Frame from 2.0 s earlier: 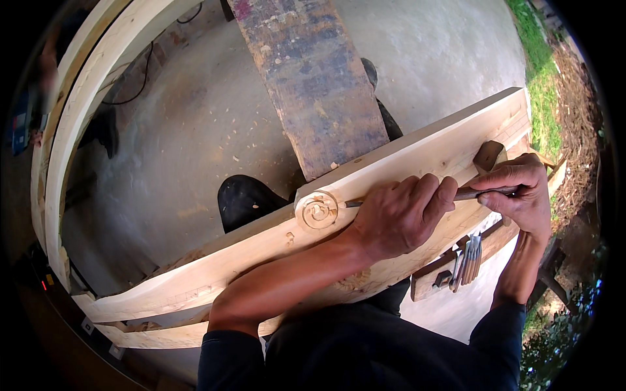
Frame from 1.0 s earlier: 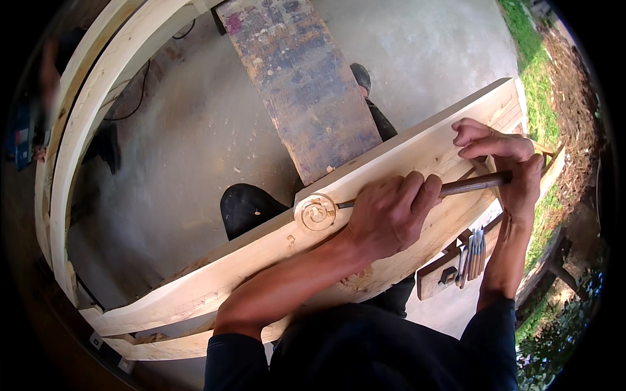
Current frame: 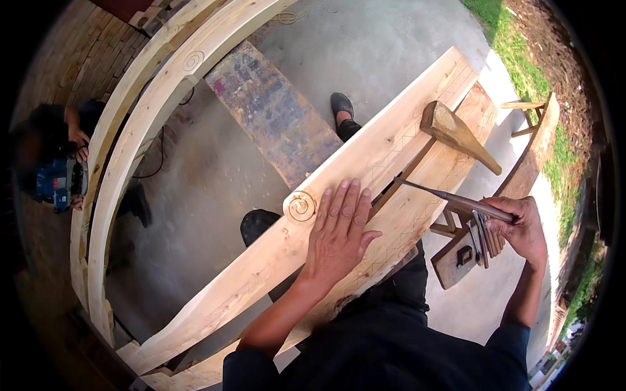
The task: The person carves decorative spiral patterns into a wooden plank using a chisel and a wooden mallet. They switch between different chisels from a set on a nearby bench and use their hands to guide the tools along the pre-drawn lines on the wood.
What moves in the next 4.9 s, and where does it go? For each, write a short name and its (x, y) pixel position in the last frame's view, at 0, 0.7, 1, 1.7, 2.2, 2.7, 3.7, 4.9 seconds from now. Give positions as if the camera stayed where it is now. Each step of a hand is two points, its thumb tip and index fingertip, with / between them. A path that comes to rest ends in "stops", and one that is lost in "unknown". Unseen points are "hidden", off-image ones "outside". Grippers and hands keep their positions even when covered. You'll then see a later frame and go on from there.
wooden-handled carving chisel: (458, 199) (497, 273) (491, 268) (422, 208) (399, 183) (397, 181) (396, 178) (393, 174)
left hand: (379, 232)/(367, 192) (304, 266)/(303, 257) (311, 275)/(309, 269) (423, 224)/(431, 198) (407, 186)/(395, 169) (408, 186)/(393, 173) (408, 181)/(395, 166) (405, 179)/(393, 161)
right hand: (484, 225)/(485, 205) (509, 287)/(509, 286) (504, 282)/(505, 281) (459, 222)/(455, 199) (435, 183)/(423, 165) (433, 178)/(422, 163) (434, 175)/(419, 161) (428, 167)/(415, 155)

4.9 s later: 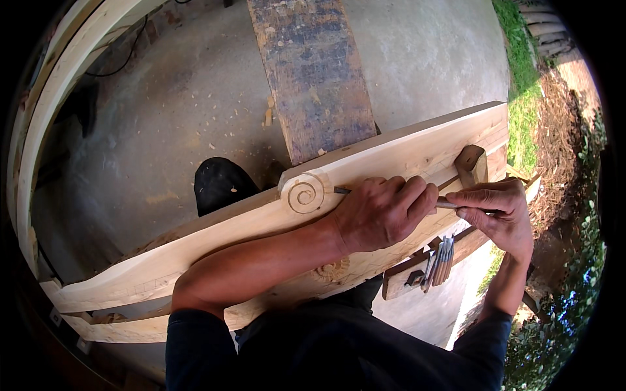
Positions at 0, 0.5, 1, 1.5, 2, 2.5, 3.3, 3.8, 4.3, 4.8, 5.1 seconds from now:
wooden-handled carving chisel: (419, 200) (412, 193) (419, 194) (419, 188) (417, 176) (417, 173) (420, 171) (421, 163) stops
left hand: (425, 209)/(427, 188) (419, 199)/(418, 184) (425, 201)/(427, 183) (425, 199)/(428, 177) (427, 186)/(425, 169) (423, 179)/(421, 167) (414, 181)/(432, 151) (406, 170)/(428, 142) (407, 169)/(429, 137) stops
right hand: (458, 215)/(452, 196) (453, 202)/(447, 185) (459, 208)/(454, 189) (460, 201)/(454, 183) (458, 185)/(450, 165) (452, 181)/(445, 163) (464, 184)/(455, 162) (460, 169)/(452, 151) stops

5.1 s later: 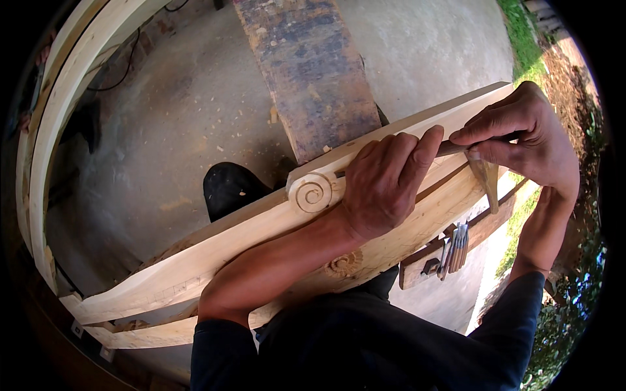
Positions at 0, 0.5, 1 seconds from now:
wooden-handled carving chisel: (426, 152) (416, 138) (412, 133)
left hand: (416, 162)/(436, 123) (403, 148)/(421, 116) (402, 151)/(415, 111)
right hand: (469, 155)/(458, 139) (460, 131)/(445, 118) (451, 124)/(437, 111)

